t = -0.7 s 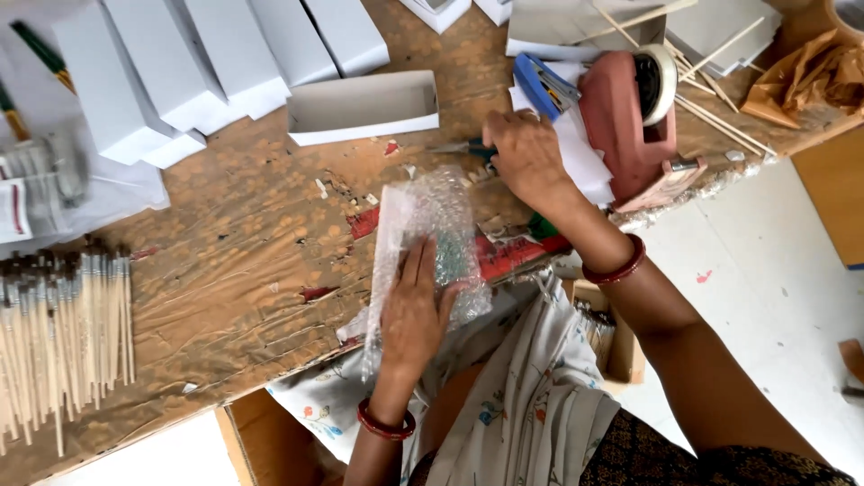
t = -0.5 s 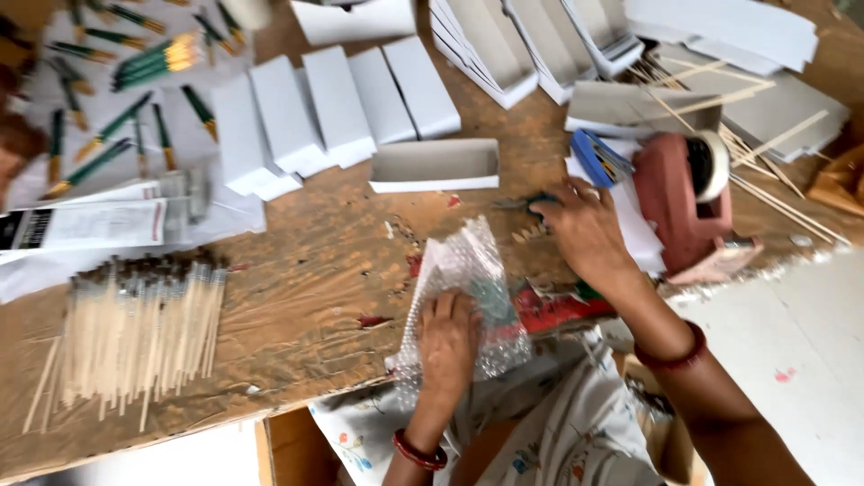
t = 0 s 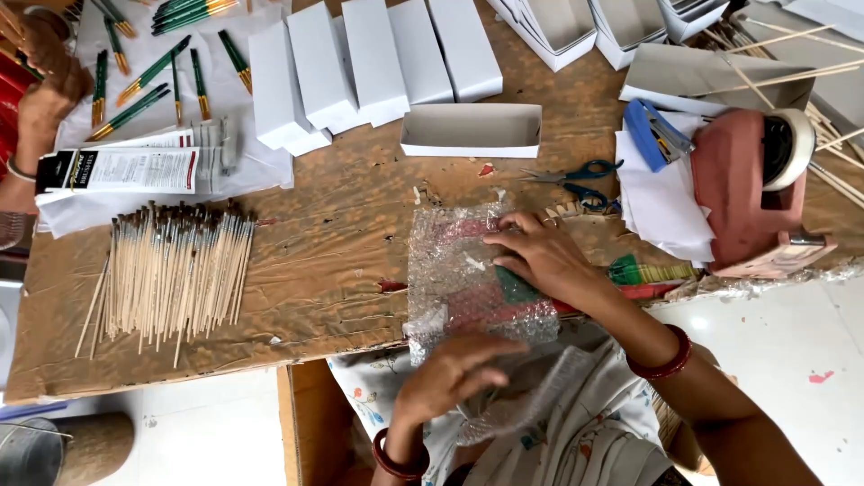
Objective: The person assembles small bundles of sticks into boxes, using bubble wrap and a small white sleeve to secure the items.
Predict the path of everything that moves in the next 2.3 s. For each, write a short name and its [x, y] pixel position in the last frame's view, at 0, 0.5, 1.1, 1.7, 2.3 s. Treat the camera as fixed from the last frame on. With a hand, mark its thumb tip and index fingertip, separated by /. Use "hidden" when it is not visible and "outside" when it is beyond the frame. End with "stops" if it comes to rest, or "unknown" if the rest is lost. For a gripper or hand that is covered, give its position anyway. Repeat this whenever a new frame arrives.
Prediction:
clear bubble wrap sheet: [473, 277] [494, 298] [435, 208] [440, 204] [452, 218]
open white cardboard box: [473, 131] [485, 123] [473, 213] [439, 218] [451, 220]
left hand: [513, 391]/[527, 360] [445, 284]/[452, 275] [408, 183]/[414, 163] [398, 184]/[411, 168] [458, 251]/[430, 229]
right hand: [499, 264]/[487, 241] [505, 149]/[494, 128] [498, 187]/[501, 128] [461, 235]/[457, 214] [495, 212]/[483, 199]

